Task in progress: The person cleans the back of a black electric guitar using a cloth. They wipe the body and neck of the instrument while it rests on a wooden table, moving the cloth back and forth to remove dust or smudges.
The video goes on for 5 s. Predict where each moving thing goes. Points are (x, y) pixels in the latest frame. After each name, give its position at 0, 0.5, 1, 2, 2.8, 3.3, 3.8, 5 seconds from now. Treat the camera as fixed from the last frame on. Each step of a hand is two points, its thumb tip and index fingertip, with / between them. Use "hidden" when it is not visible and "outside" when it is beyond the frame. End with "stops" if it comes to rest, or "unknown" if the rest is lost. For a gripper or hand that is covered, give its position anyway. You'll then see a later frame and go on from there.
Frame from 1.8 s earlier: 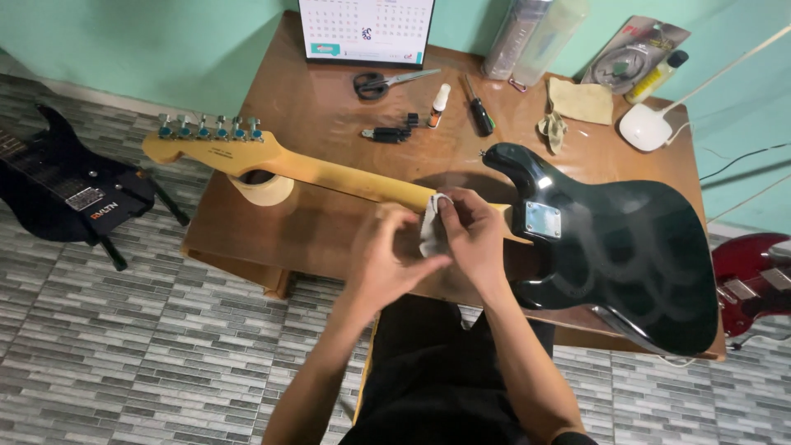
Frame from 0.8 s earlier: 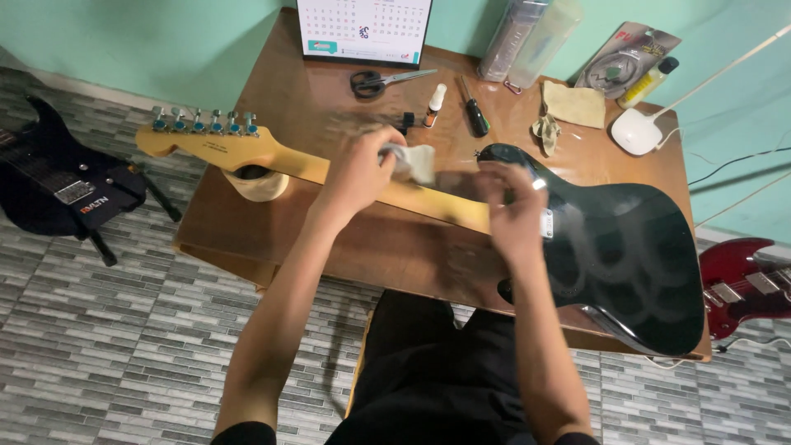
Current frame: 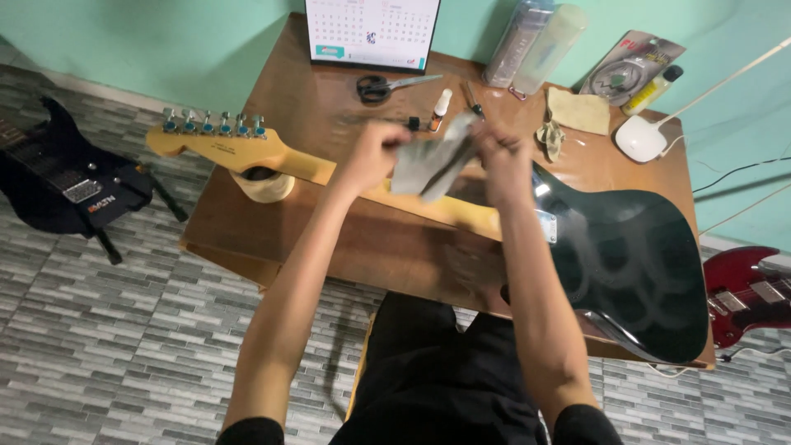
light grey cleaning cloth: (433, 161) (427, 205) (335, 184) (412, 211) (615, 235) (585, 241) (612, 236) (611, 205)
left hand: (399, 155)/(412, 138) (371, 218)/(392, 198) (316, 263)/(322, 253) (351, 246)/(357, 241) (395, 256)/(401, 252) (418, 265)/(424, 261) (435, 276)/(441, 272) (472, 297)/(478, 295)
right hand: (473, 126)/(467, 136) (459, 241)/(468, 228) (324, 189)/(335, 159) (417, 216)/(414, 185) (641, 240)/(633, 218) (555, 260)/(565, 233) (553, 248)/(577, 223) (578, 188)/(576, 187)

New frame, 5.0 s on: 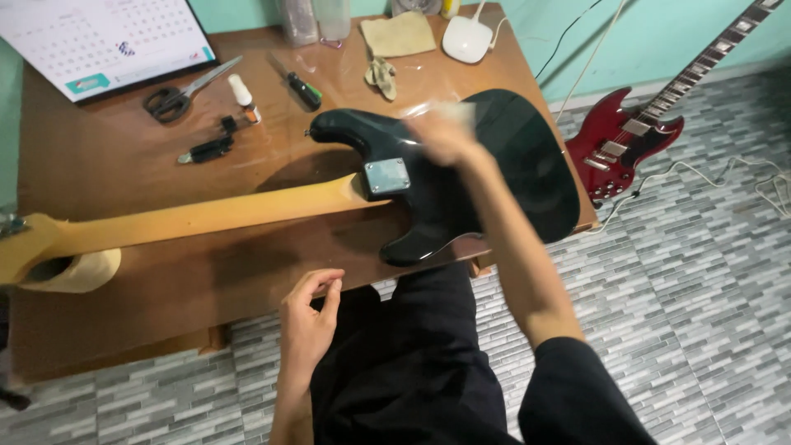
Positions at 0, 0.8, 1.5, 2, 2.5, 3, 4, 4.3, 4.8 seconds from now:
light grey cleaning cloth: (450, 121) (492, 110) (428, 128) (461, 141) (430, 151) (515, 173) (558, 206) (403, 236) (477, 188)
left hand: (337, 282)/(344, 276) (329, 281)/(337, 277) (318, 285)/(325, 280) (237, 255)/(248, 232) (166, 252)/(214, 213) (165, 262)/(215, 211) (178, 259)/(228, 198) (179, 260)/(231, 198) (167, 256)/(215, 209)
right hand: (410, 119)/(416, 116) (457, 124)/(449, 114) (430, 144)/(416, 127) (416, 158)/(429, 141) (382, 176)/(402, 143) (467, 193)/(492, 168) (509, 220)/(533, 200) (378, 281)/(386, 231) (445, 212)/(464, 183)

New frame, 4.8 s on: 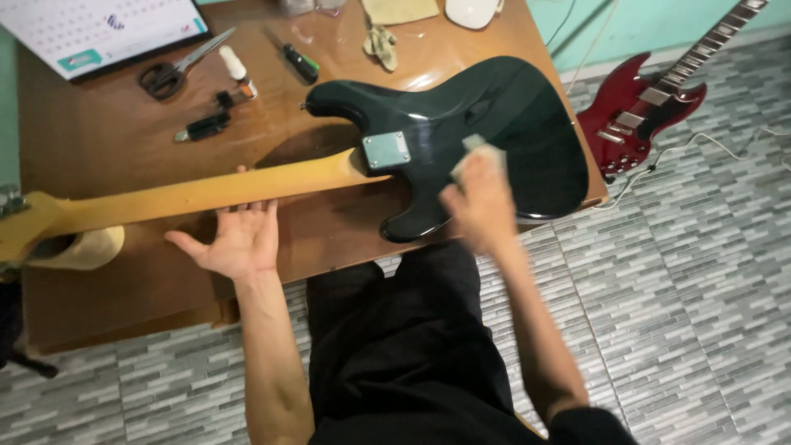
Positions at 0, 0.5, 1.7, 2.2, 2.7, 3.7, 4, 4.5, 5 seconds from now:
light grey cleaning cloth: (481, 162) (477, 160) (557, 122) (523, 108) (461, 112) (348, 95) (345, 102) (340, 115) (355, 120)
left hand: (168, 235)/(214, 187) (166, 235)/(216, 188) (177, 233)/(227, 178) (174, 231)/(224, 172) (174, 218)/(221, 170) (237, 173)/(225, 170) stops
right hand: (447, 188)/(467, 157) (501, 163)/(524, 135) (544, 126)/(559, 103) (506, 115)/(515, 93) (458, 118)/(453, 97) (350, 116)/(341, 81) (308, 127)/(294, 97) (351, 119)/(341, 121) (378, 125)/(365, 124)

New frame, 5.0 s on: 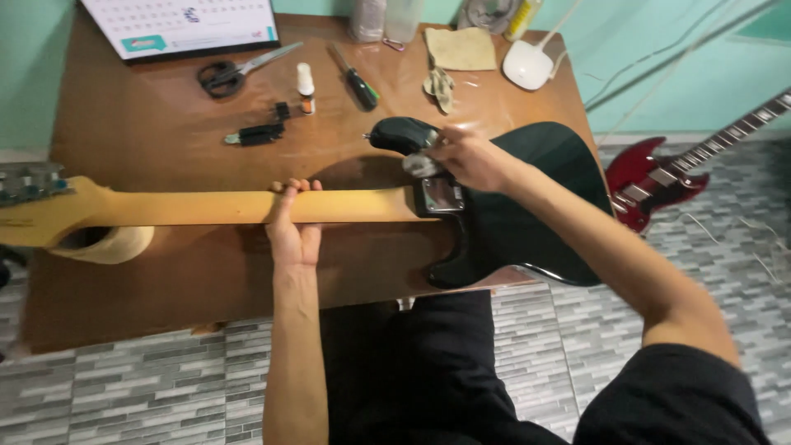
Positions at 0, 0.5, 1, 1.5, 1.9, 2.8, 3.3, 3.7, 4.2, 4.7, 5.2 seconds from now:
light grey cleaning cloth: (423, 161) (418, 190) (457, 163) (536, 182) (512, 199) (444, 270) (437, 266) (449, 273) (448, 278) (505, 249) (457, 259)
right hand: (440, 168)/(428, 165) (431, 196)/(421, 190) (455, 178)/(450, 178) (538, 188)/(533, 190) (516, 214)/(513, 221) (442, 282)/(445, 271) (425, 295)/(436, 264) (445, 299)/(449, 262) (445, 294)/(449, 265) (465, 303)/(494, 240) (448, 292)/(468, 233)

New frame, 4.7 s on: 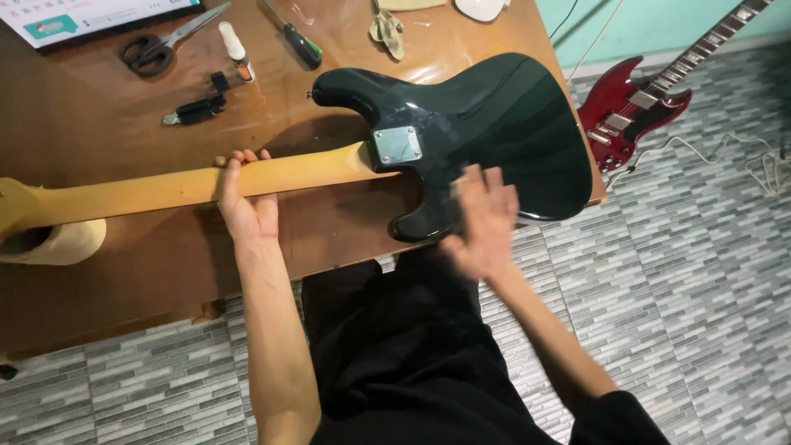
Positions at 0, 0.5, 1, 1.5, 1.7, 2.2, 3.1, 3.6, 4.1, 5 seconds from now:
light grey cleaning cloth: (461, 188) (419, 207) (473, 138) (423, 167) (498, 155) (555, 171) (561, 123) (590, 181) (499, 98) (446, 210)
left hand: (234, 160)/(223, 157) (233, 160)/(225, 156) (233, 159)/(229, 157) (233, 160)/(226, 157) (232, 159)/(227, 158) (231, 159)/(231, 157) (241, 162)/(231, 166) (239, 159)/(228, 167) (243, 162)/(235, 166) (455, 196)/(436, 177)
right hand: (427, 249)/(451, 181) (413, 241)/(427, 179) (432, 168)/(466, 119) (400, 187)/(432, 133) (462, 172)/(497, 131) (521, 177)/(561, 150) (535, 112)/(575, 109) (563, 167)/(607, 156) (492, 101)/(514, 75) (473, 197)/(472, 186)

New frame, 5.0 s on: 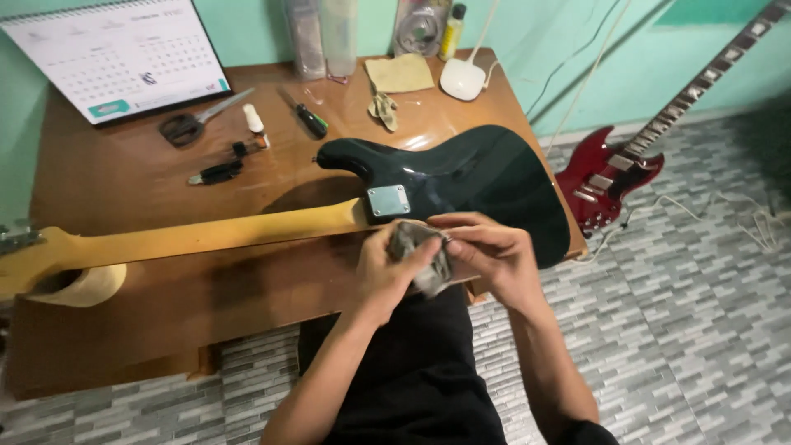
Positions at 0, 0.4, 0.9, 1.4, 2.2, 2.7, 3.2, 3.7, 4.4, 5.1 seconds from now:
light grey cleaning cloth: (421, 255) (450, 247) (436, 227) (494, 231) (464, 220) (501, 216) (497, 187) (514, 181) (436, 231) (530, 192)
left hand: (430, 243)/(415, 227) (434, 208)/(423, 214) (460, 244)/(423, 190) (439, 202)/(450, 195) (436, 174)/(430, 158) (256, 266)/(279, 244) (208, 231)/(232, 197) (205, 247)/(232, 226) (210, 233)/(231, 225) (212, 234)/(233, 227)
right hand: (443, 243)/(442, 233) (474, 216)/(470, 203) (449, 225)/(449, 222) (519, 211)/(513, 202) (473, 200)/(482, 176) (492, 199)/(495, 177) (463, 178)/(471, 166) (471, 182)/(479, 164) (402, 230)/(408, 193) (497, 171)/(515, 161)

